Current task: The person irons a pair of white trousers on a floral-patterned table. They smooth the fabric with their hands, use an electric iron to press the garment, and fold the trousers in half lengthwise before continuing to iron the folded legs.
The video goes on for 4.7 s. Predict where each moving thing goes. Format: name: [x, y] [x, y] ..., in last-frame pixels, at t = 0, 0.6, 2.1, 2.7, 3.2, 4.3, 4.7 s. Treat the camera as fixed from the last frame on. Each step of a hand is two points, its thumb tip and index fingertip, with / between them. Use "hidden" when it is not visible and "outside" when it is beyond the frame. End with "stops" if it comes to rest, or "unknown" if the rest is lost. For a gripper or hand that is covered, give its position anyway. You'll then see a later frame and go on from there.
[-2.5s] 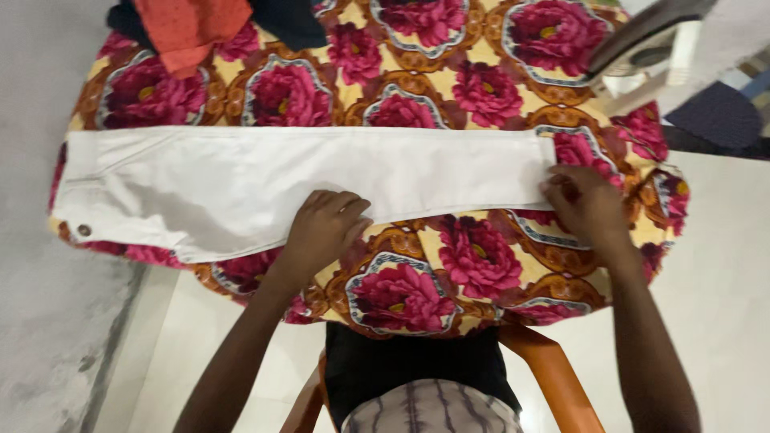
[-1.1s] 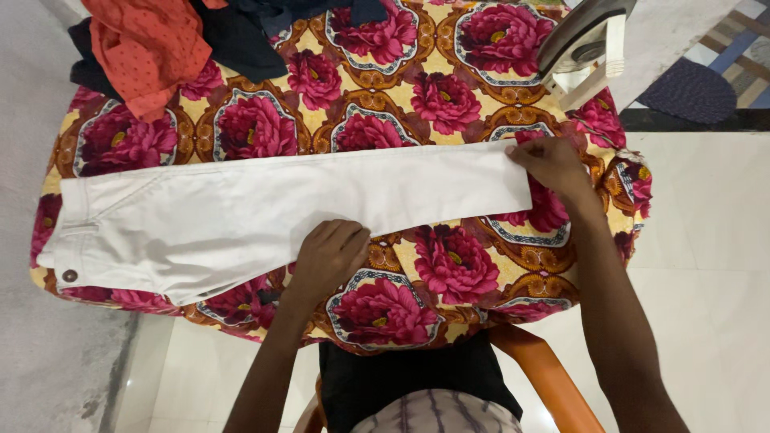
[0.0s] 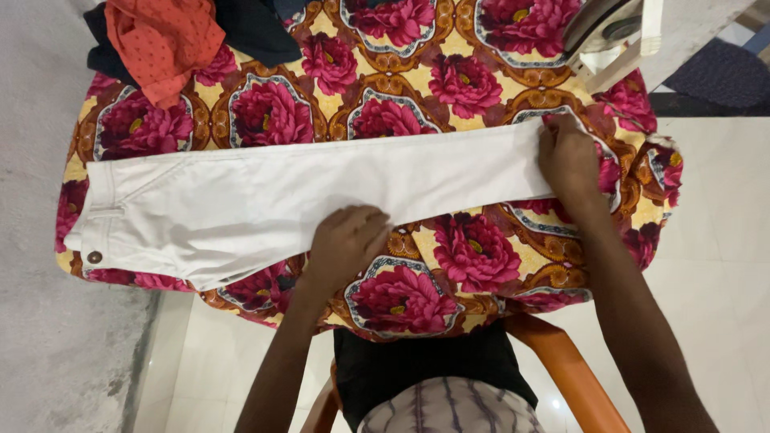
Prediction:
electric iron: [614, 38] [614, 38] [617, 120] [463, 207] [455, 200] [463, 179] [476, 178]
left hand: [389, 226]/[384, 215] [408, 216]/[383, 150] [411, 219]/[379, 148] [411, 221]/[378, 147] stops
right hand: [543, 127]/[553, 122] [483, 172]/[510, 128] [633, 125]/[643, 109] [442, 178]/[453, 148] [444, 172]/[455, 139] [470, 174]/[478, 124] [484, 174]/[492, 120]

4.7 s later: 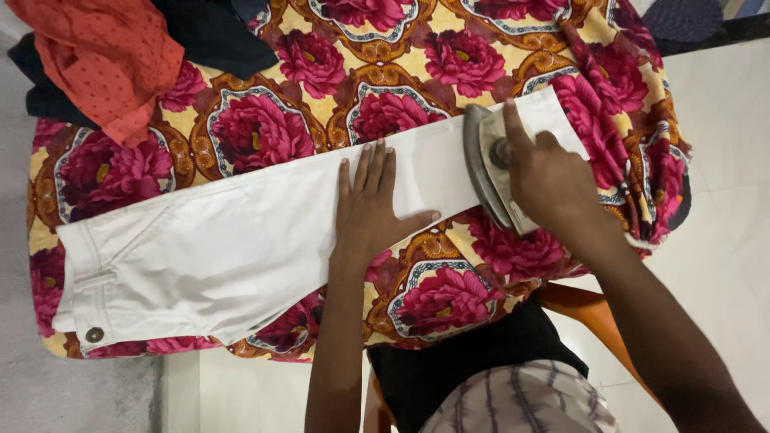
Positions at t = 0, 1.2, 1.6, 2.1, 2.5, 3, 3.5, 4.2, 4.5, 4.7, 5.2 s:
electric iron: [503, 165] [534, 148] [537, 140] [547, 167] [567, 208] [658, 103] [650, 29] [619, 60] hidden hidden hidden
left hand: [438, 217]/[386, 148] [433, 216]/[385, 147] [435, 217]/[387, 147] [436, 215]/[387, 150] [435, 215]/[384, 149] [436, 215]/[388, 151] [436, 219]/[389, 154] [435, 217]/[392, 159] [432, 209]/[390, 151] [424, 199]/[387, 151] [217, 308]/[184, 307]
right hand: [512, 159]/[512, 102] [549, 146]/[556, 87] [547, 139]/[561, 77] [559, 170]/[574, 107] [587, 202]/[597, 151] [693, 99]/[696, 87] [657, 42]/[669, 35] [620, 74]/[611, 76] [583, 116]/[588, 113] [563, 126]/[572, 120] [553, 153]/[567, 143]

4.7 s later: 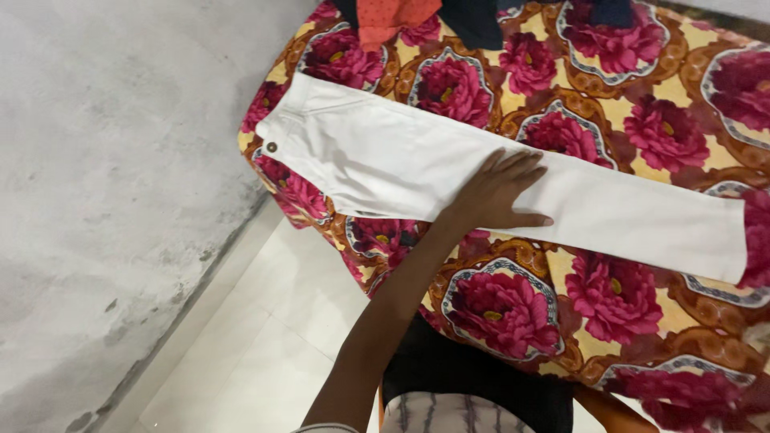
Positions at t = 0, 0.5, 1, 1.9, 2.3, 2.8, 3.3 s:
white trousers: [457, 172] [457, 172] [474, 187] [473, 178] [351, 214] [167, 231] [187, 182]
left hand: [546, 225]/[541, 167] [341, 191]/[321, 176] [307, 173]/[284, 170] [283, 59]/[284, 44] [94, 66]/[99, 51] outside [155, 216]/[157, 190]
right hand: [736, 252]/[750, 254] [703, 269]/[727, 271] [699, 281]/[733, 299] [722, 235]/[735, 239] [547, 250]/[563, 242] [357, 311]/[357, 295] [317, 223]/[314, 202]

